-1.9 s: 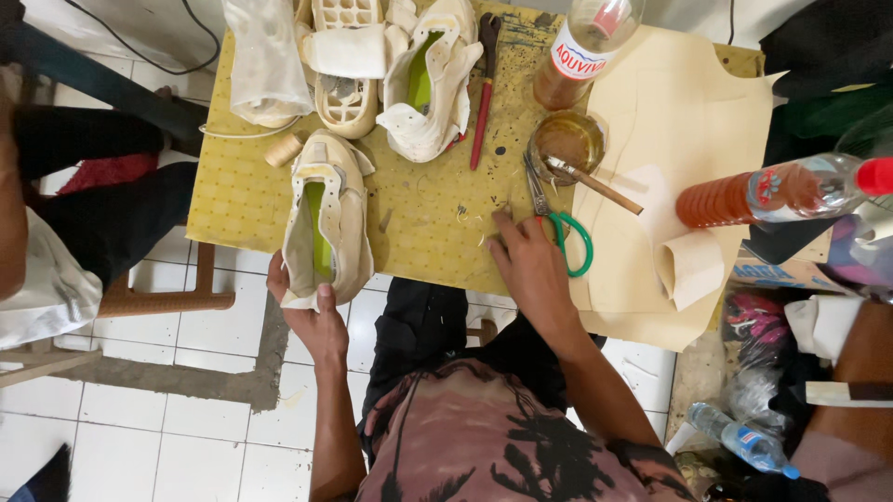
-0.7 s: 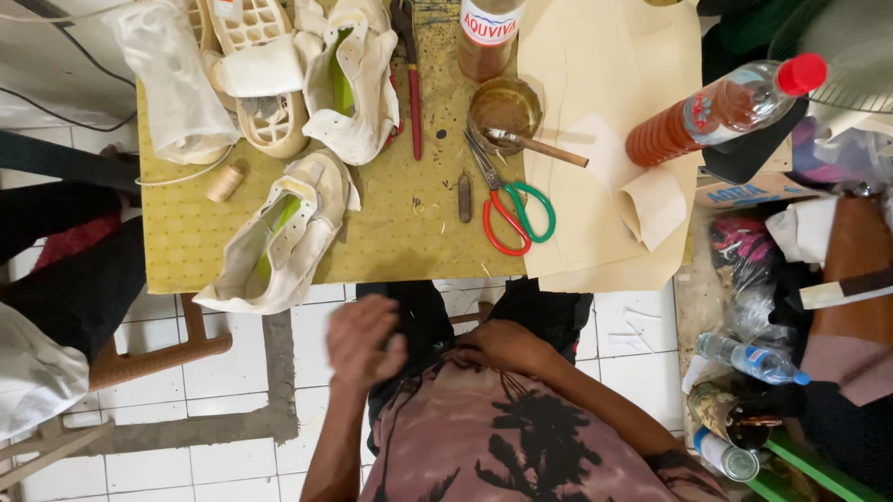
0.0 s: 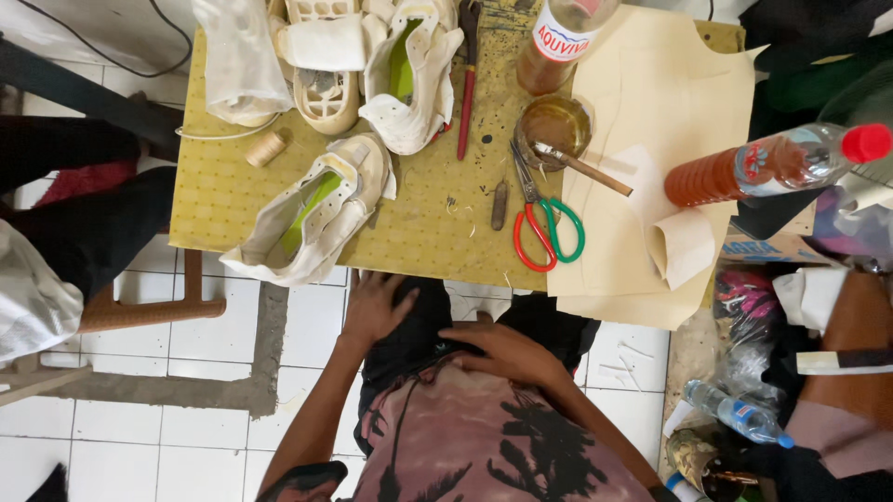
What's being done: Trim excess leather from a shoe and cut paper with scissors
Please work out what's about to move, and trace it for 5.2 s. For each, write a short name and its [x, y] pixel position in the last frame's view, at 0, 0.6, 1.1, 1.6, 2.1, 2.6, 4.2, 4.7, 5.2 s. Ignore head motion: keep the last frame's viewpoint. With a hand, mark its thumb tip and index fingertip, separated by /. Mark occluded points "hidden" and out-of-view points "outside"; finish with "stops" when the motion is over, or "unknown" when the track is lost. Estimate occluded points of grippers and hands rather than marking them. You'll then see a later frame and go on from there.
scissors with red and green handles: [540, 211] [540, 211] [540, 211] [548, 245] [838, 255] [819, 171] hidden [772, 97] [641, 327]
red-capped bottle of orange liquid: [772, 165] [772, 165] [772, 165] [772, 165] [772, 165] [769, 145] hidden hidden hidden
small curled cream paper piece: [684, 247] [684, 247] [684, 247] [684, 247] [684, 247] [679, 253] [456, 302] [481, 294] [564, 351]
left hand: [424, 299]/[415, 273] [445, 293]/[422, 267] [440, 297]/[413, 268] [474, 303]/[460, 300] [559, 303]/[559, 291] [667, 257]/[680, 243] [476, 279]/[481, 317] [495, 291]/[508, 321] [574, 343]/[555, 356]
right hand: [455, 369]/[440, 336] [504, 471]/[494, 442] [537, 263]/[545, 247] [567, 295]/[571, 248] [771, 237]/[892, 243] [725, 152]/[870, 146] unknown

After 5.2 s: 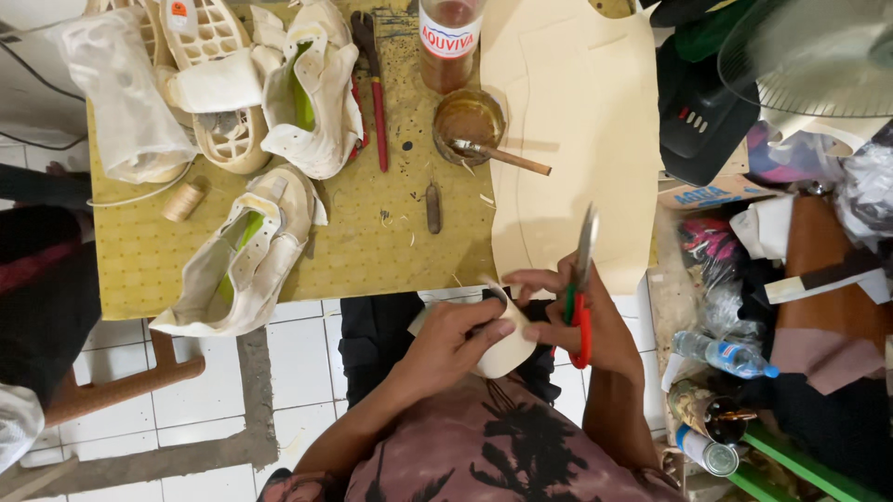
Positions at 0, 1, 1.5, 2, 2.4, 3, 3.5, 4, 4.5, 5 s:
scissors with red and green handles: [580, 296] [633, 191] [857, 209] [875, 328] [654, 229] [570, 298] [593, 258] [541, 287] [551, 259] [549, 271]
small curled cream paper piece: [500, 337] [552, 253] [550, 192] [531, 162] stops
cream paper sheet with traced outline: [561, 230] [561, 230] [686, 220] [713, 256] [483, 312] [402, 247] [434, 303] [376, 251] [381, 214] [349, 205]
left hand: [512, 327]/[499, 343] [523, 275]/[542, 243] [518, 227]/[533, 209] [506, 283]/[553, 259] [472, 363]/[520, 389] [393, 309]/[386, 264] [396, 350]/[406, 296] [416, 297]/[344, 238] [400, 268]/[275, 229] [422, 281]/[366, 204]
right hand: [523, 337]/[559, 294] [617, 210]/[644, 191] [769, 190]/[857, 187] [807, 282]/[819, 283] [565, 268]/[625, 223] [500, 319]/[549, 275] [592, 318]/[562, 243] [478, 282]/[528, 250] [471, 252]/[522, 225] [545, 315]/[538, 250]

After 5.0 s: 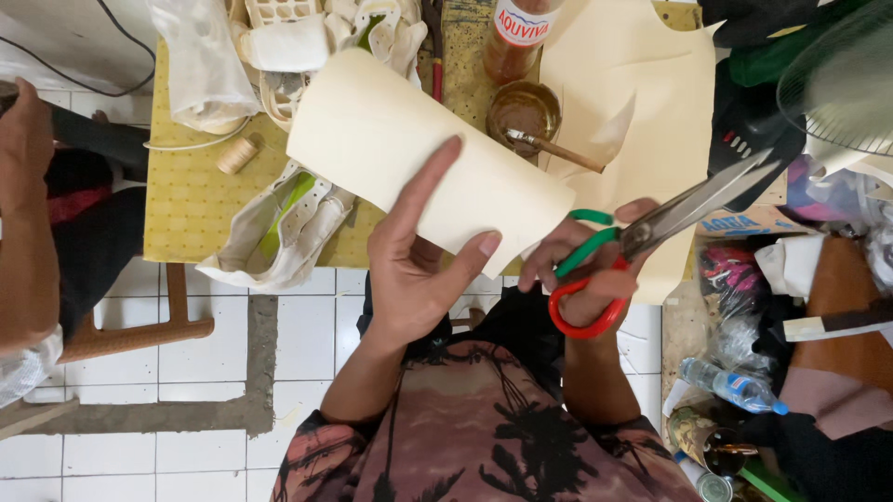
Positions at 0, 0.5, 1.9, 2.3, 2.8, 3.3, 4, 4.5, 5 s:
scissors with red and green handles: [624, 248] [530, 314] [541, 321] [540, 321] [539, 327] stops
cream paper sheet with traced outline: [426, 160] [424, 171] [400, 180] [406, 189] [396, 182] [404, 179] [397, 173] [398, 163] [410, 158]
left hand: [496, 240]/[455, 156] [527, 257]/[434, 162] [534, 273]/[423, 187] [529, 275]/[420, 188] [528, 277]/[418, 196] [525, 276]/[424, 191] [519, 275]/[419, 178] [513, 278]/[427, 175] [514, 281]/[456, 178]
right hand: [619, 289]/[611, 229] [528, 359]/[501, 331] [537, 368]/[514, 337] [536, 375]/[514, 339] [533, 377]/[515, 345] [531, 371]/[512, 343] [533, 381]/[519, 348] [528, 375]/[525, 349] [538, 377]/[524, 348]

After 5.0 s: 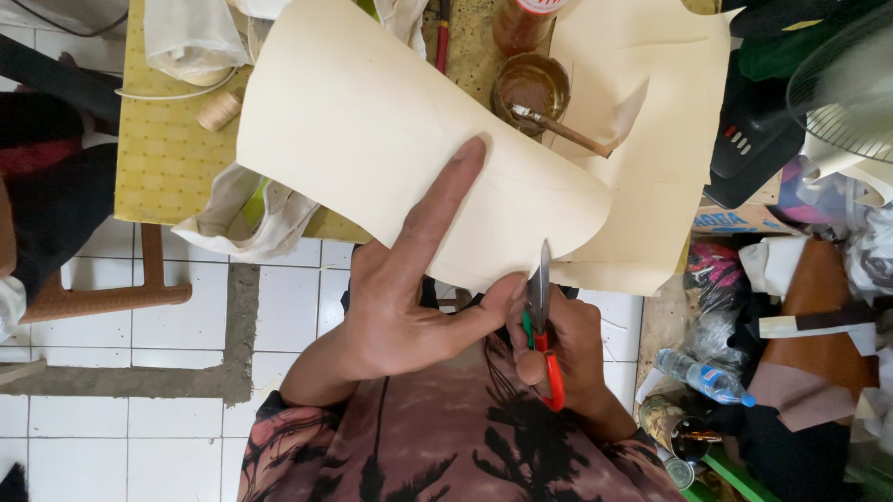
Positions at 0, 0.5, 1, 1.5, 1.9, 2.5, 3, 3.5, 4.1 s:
cream paper sheet with traced outline: [416, 142] [433, 142] [447, 144] [457, 148] [460, 153] [465, 157] [483, 168] [489, 175] [497, 187]
left hand: [519, 280]/[468, 168] [511, 279]/[485, 165] [507, 287]/[508, 173] [503, 292]/[520, 182] [513, 284]/[527, 192] [534, 270]/[502, 154] [540, 283]/[509, 161] [541, 288]/[514, 162] [541, 301]/[522, 180]
right hand: [537, 381]/[519, 346] [542, 381]/[517, 333] [542, 380]/[515, 328] [546, 382]/[520, 330] [543, 381]/[520, 333] [548, 386]/[519, 337] [552, 390]/[524, 343] [552, 387]/[525, 347] [552, 390]/[542, 374]

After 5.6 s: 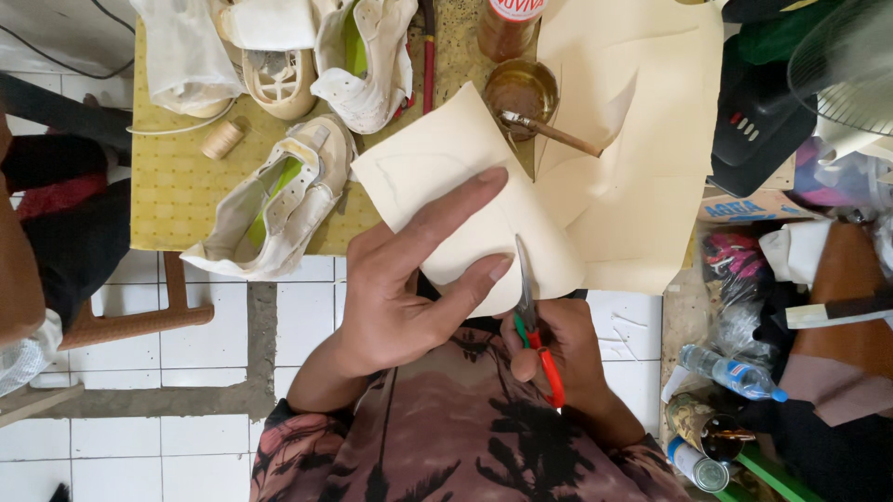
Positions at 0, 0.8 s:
left hand: [505, 266]/[493, 194] [504, 289]/[493, 196]

